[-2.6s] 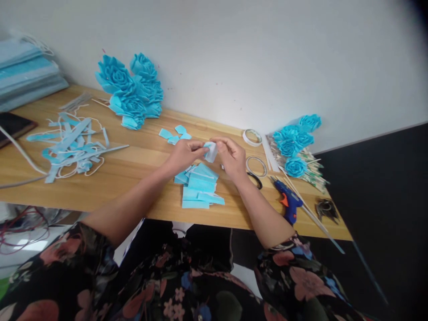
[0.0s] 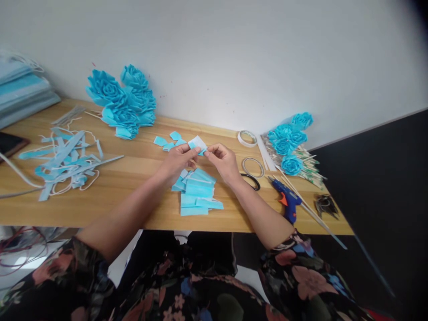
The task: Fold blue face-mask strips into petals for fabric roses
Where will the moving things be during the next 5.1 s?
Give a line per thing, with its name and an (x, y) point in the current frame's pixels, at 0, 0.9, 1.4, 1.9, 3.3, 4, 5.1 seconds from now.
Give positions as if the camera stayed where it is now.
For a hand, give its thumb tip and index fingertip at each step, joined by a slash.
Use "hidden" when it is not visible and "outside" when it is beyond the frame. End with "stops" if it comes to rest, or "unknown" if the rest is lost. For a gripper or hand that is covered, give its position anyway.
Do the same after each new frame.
blue and white face-mask fabric piece: (198, 145) (197, 145) (197, 145) (195, 147) (200, 143) (202, 143) (206, 149)
left hand: (203, 150)/(200, 152) (199, 151)/(198, 152) (199, 148)/(198, 152) (201, 153)/(199, 152) (201, 152)/(195, 158) (200, 148)/(197, 159) (203, 150)/(199, 155)
right hand: (204, 152)/(207, 154) (203, 153)/(206, 145) (203, 154)/(203, 153) (203, 154)/(204, 153) (207, 150)/(207, 148) (208, 149)/(209, 151) (202, 155)/(205, 135)

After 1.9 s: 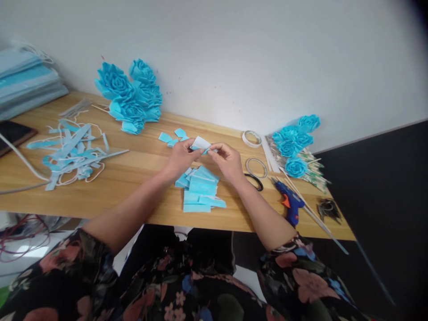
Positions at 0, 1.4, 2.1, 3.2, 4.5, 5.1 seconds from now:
blue and white face-mask fabric piece: (201, 144) (206, 141) (208, 141) (212, 147) (217, 154) (211, 152)
left hand: (206, 150)/(205, 149) (207, 149)/(200, 156) (206, 146)/(202, 156) (208, 148)/(205, 153) (210, 158)/(207, 163) (209, 153)/(205, 160)
right hand: (209, 151)/(209, 151) (212, 147)/(213, 146) (213, 147)/(214, 149) (208, 152)/(211, 133) (209, 152)/(212, 155) (216, 146)/(216, 146)

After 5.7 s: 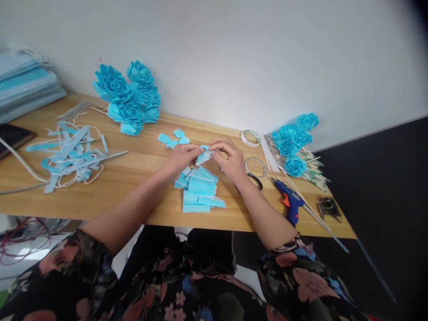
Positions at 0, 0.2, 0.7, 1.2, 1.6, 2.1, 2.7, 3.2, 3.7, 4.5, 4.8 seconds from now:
blue and white face-mask fabric piece: (205, 156) (203, 156) (204, 155) (203, 155) (202, 155) (204, 154) (207, 152) (210, 148) (209, 149) (211, 156) (208, 149)
left hand: (207, 149)/(203, 160) (206, 149)/(203, 157) (208, 149)/(206, 156) (209, 147)/(204, 157) (209, 148)/(205, 155) (206, 146)/(200, 157) (207, 148)/(203, 157) (204, 148)/(203, 150) (205, 146)/(204, 152) (208, 153)/(204, 159) (208, 149)/(202, 155)
right hand: (213, 152)/(209, 152) (213, 154)/(207, 154) (212, 154)/(207, 154) (210, 154)/(206, 154) (209, 154)/(205, 155) (209, 148)/(209, 157) (205, 154)/(207, 157) (210, 148)/(213, 157) (209, 150)/(213, 158) (218, 141)/(217, 150) (212, 145)/(212, 156)

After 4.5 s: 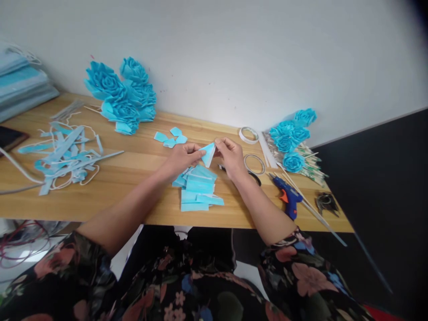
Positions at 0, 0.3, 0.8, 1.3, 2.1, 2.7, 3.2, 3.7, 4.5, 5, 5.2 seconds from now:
blue and white face-mask fabric piece: (209, 154) (205, 147) (205, 147) (199, 141) (200, 140) (202, 140) (202, 143) (204, 151) (200, 148) (204, 150) (204, 151)
left hand: (205, 151)/(201, 157) (205, 147)/(199, 153) (205, 148)/(202, 154) (201, 141)/(198, 148) (204, 143)/(199, 150) (204, 146)/(198, 155) (204, 149)/(200, 155) (206, 154)/(202, 159) (204, 149)/(200, 154) (205, 153)/(202, 158) (206, 154)/(203, 159)
right hand: (214, 139)/(214, 148) (209, 143)/(209, 154) (205, 147)/(208, 155) (206, 151)/(198, 147) (204, 149)/(206, 150) (205, 149)/(205, 145) (205, 148)/(203, 147) (207, 147)/(207, 148) (211, 150)/(199, 147) (208, 148)/(205, 147) (208, 147)/(206, 148)

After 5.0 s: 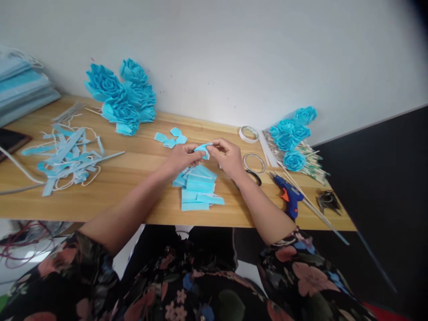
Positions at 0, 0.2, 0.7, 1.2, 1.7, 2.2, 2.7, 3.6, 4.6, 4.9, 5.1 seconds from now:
blue and white face-mask fabric piece: (203, 150) (204, 151) (201, 149) (200, 148) (200, 146) (201, 147) (198, 142) (201, 145) stops
left hand: (205, 153)/(202, 158) (206, 154)/(203, 158) (205, 151)/(201, 156) (204, 150)/(200, 156) (204, 149)/(198, 157) (205, 148)/(199, 157) (202, 143)/(197, 152) (204, 147)/(196, 156) (200, 138)/(197, 151) stops
right hand: (207, 148)/(205, 146) (208, 147)/(206, 147) (209, 147)/(201, 148) (208, 147)/(202, 149) (205, 149)/(202, 140) (206, 149)/(204, 138) (205, 149)/(203, 137) (205, 149)/(205, 150) stops

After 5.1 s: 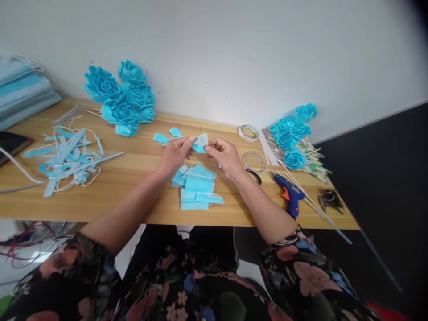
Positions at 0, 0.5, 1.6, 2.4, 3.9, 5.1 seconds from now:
left hand: (197, 135)/(194, 151) (205, 149)/(199, 154) (203, 148)/(205, 150) stops
right hand: (204, 147)/(206, 148) (205, 145)/(207, 147) (211, 145)/(207, 142) (207, 143)/(207, 138) (210, 145)/(199, 144) (209, 140)/(204, 133)

